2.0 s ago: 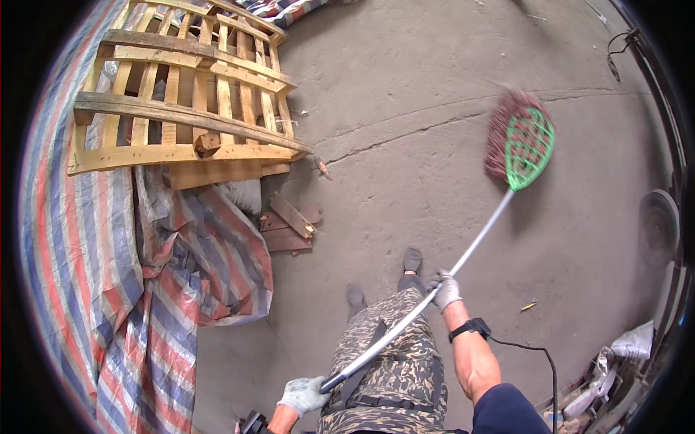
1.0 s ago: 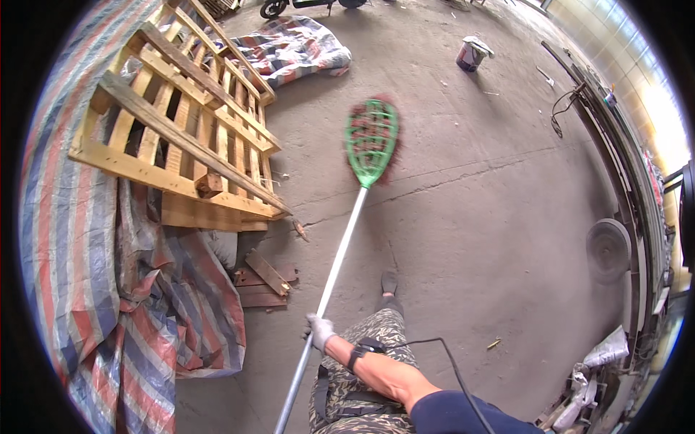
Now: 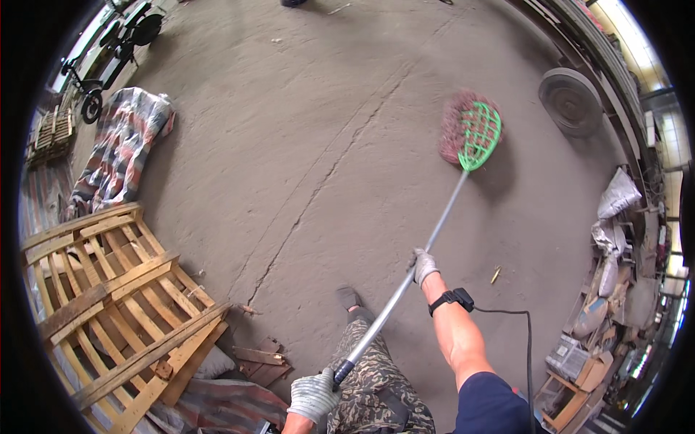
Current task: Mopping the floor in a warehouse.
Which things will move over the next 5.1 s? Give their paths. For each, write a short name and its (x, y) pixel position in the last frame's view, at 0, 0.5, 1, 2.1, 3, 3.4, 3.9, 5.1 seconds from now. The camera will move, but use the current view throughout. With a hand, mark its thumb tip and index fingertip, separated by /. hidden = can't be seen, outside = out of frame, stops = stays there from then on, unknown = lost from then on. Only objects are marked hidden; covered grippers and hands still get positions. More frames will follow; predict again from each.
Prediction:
long-handled mop with green frame and reddish strands: (475, 133) (485, 196) (451, 206) (472, 61) (293, 2) outside (509, 53) (528, 66)
left hand: (339, 388)/(330, 384) (243, 432)/(234, 426) outside/(205, 430) (254, 383)/(251, 381) (317, 216)/(306, 221) (326, 107)/(319, 108) (247, 133)/(246, 133) (348, 40)/(343, 39)
right hand: (419, 247)/(418, 253) (327, 339)/(327, 348) (302, 332)/(300, 337) (357, 220)/(358, 228) (295, 97)/(300, 102) (385, 70)/(384, 74) (408, 132)/(410, 135) (447, 118)/(448, 118)

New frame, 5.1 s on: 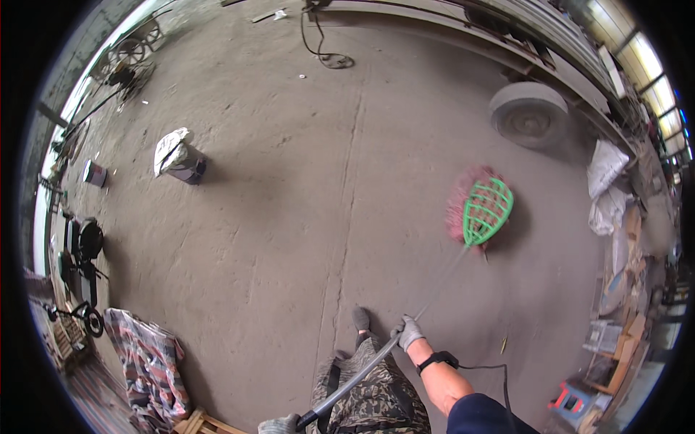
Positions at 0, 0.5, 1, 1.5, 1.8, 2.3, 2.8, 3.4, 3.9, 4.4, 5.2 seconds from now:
long-handled mop with green frame and reddish strands: (482, 209) (435, 127) (284, 75) (435, 113) (533, 159) (536, 216) (459, 215) (585, 203) (525, 183) (519, 162) (556, 160)
left hand: (305, 425)/(301, 425) (256, 410)/(251, 412) (235, 407)/(232, 412) (239, 345)/(230, 341) (335, 237)/(330, 233) (213, 209)/(213, 203) (115, 151)/(115, 149) (450, 200)/(436, 190) (212, 126)/(219, 124) (312, 94)/(298, 96) (392, 76)/(376, 71)
right hand: (407, 314)/(408, 319) (344, 290)/(344, 296) (265, 251)/(267, 258) (350, 221)/(348, 227) (446, 216)/(444, 218) (371, 212)/(371, 215) (276, 173)/(268, 178) (501, 211)/(496, 213) (384, 155)/(376, 157) (408, 155)/(404, 154) (466, 128)/(464, 129)

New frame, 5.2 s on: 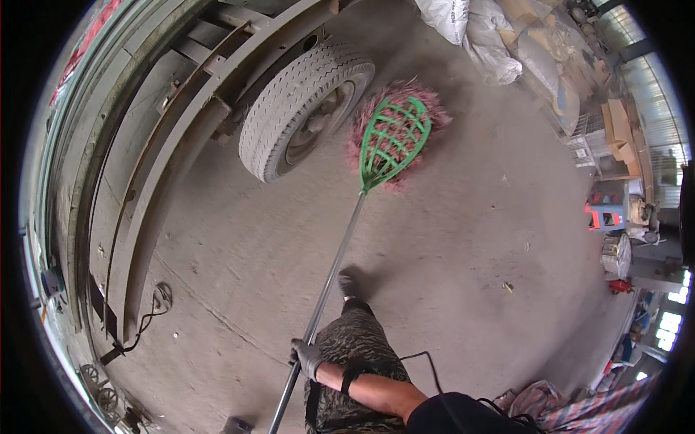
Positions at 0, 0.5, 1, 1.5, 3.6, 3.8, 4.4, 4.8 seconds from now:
long-handled mop with green frame and reddish strands: (394, 139) (451, 111) (499, 208) (524, 361) (604, 178) (600, 228) (557, 291) (574, 160)
left hand: outside (312, 370)/(295, 365) (206, 375)/(197, 376) (194, 280)/(189, 275) outside (388, 6)/outside (469, 41)/(471, 35) (408, 4)/outside
right hand: (294, 341)/(295, 343) (382, 225)/(380, 228) (330, 304)/(327, 312) (369, 311)/(363, 319) (481, 128)/(479, 129) (481, 157)/(479, 160) (471, 199)/(471, 203) (471, 110)/(470, 112)

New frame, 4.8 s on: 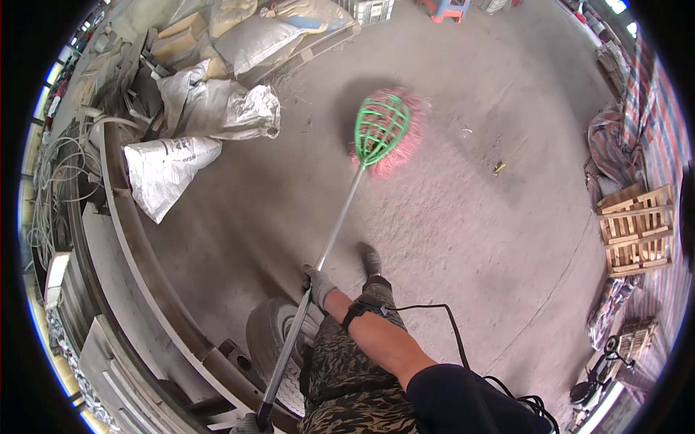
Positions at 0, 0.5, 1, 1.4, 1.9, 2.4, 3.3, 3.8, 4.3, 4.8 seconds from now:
long-handled mop with green frame and reddish strands: (384, 131) (470, 129) (565, 218) (551, 205) (426, 112) (535, 125) (560, 167) (458, 107) (561, 107) (590, 144)
left hand: (273, 421)/(261, 423) (266, 391)/(256, 386) (350, 329)/(345, 322) (383, 331)/(378, 327) (375, 423)/(363, 426) (394, 397)/(387, 396) (480, 328)/(473, 326) (462, 413)/(454, 419) (470, 344)/(465, 344) (534, 247)/(525, 247)
right hand: (309, 269)/(312, 275) (361, 264)/(363, 273) (463, 262)/(462, 271) (453, 259)/(457, 265) (373, 268)/(377, 273) (449, 258)/(450, 266) (483, 240)/(487, 246) (436, 268)/(440, 272) (493, 219)/(494, 225) (535, 198)/(539, 203)

